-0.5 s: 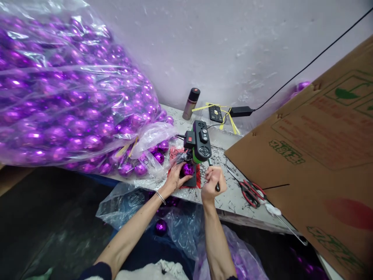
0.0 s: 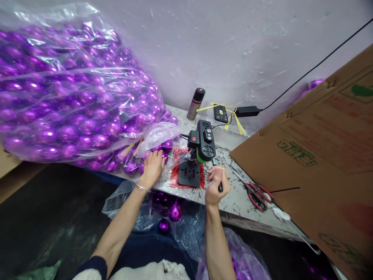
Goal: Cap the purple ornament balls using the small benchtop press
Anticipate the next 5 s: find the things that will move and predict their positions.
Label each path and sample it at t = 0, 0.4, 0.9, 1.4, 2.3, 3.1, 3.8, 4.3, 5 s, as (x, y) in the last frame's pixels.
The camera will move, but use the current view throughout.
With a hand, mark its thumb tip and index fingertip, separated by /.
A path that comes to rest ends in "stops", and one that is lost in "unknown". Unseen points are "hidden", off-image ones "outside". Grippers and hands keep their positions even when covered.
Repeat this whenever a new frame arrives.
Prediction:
purple ornament ball: (161, 157) (165, 151) (184, 167) (190, 169) (193, 168) (192, 169) (176, 213) hidden hidden
purple ornament ball: (167, 145) (167, 145) (167, 145) (167, 145) (167, 145) (167, 145) (169, 145) (170, 157) (189, 169)
black press lever handle: (220, 185) (221, 184) (228, 178) (228, 179) (214, 187) (207, 188) (220, 185) (223, 182) (224, 182)
left hand: (165, 160)/(165, 154) (171, 156)/(166, 147) (189, 170)/(182, 161) (194, 176)/(188, 163) (196, 176)/(191, 164) (196, 176)/(192, 162) (170, 150)/(169, 145) (175, 160)/(172, 150) (192, 176)/(188, 163)
right hand: (218, 171)/(208, 181) (220, 169)/(209, 178) (224, 161)/(215, 177) (224, 162)/(214, 177) (213, 179)/(204, 184) (211, 179)/(203, 184) (218, 171)/(207, 180) (221, 166)/(211, 179) (223, 166)/(212, 178)

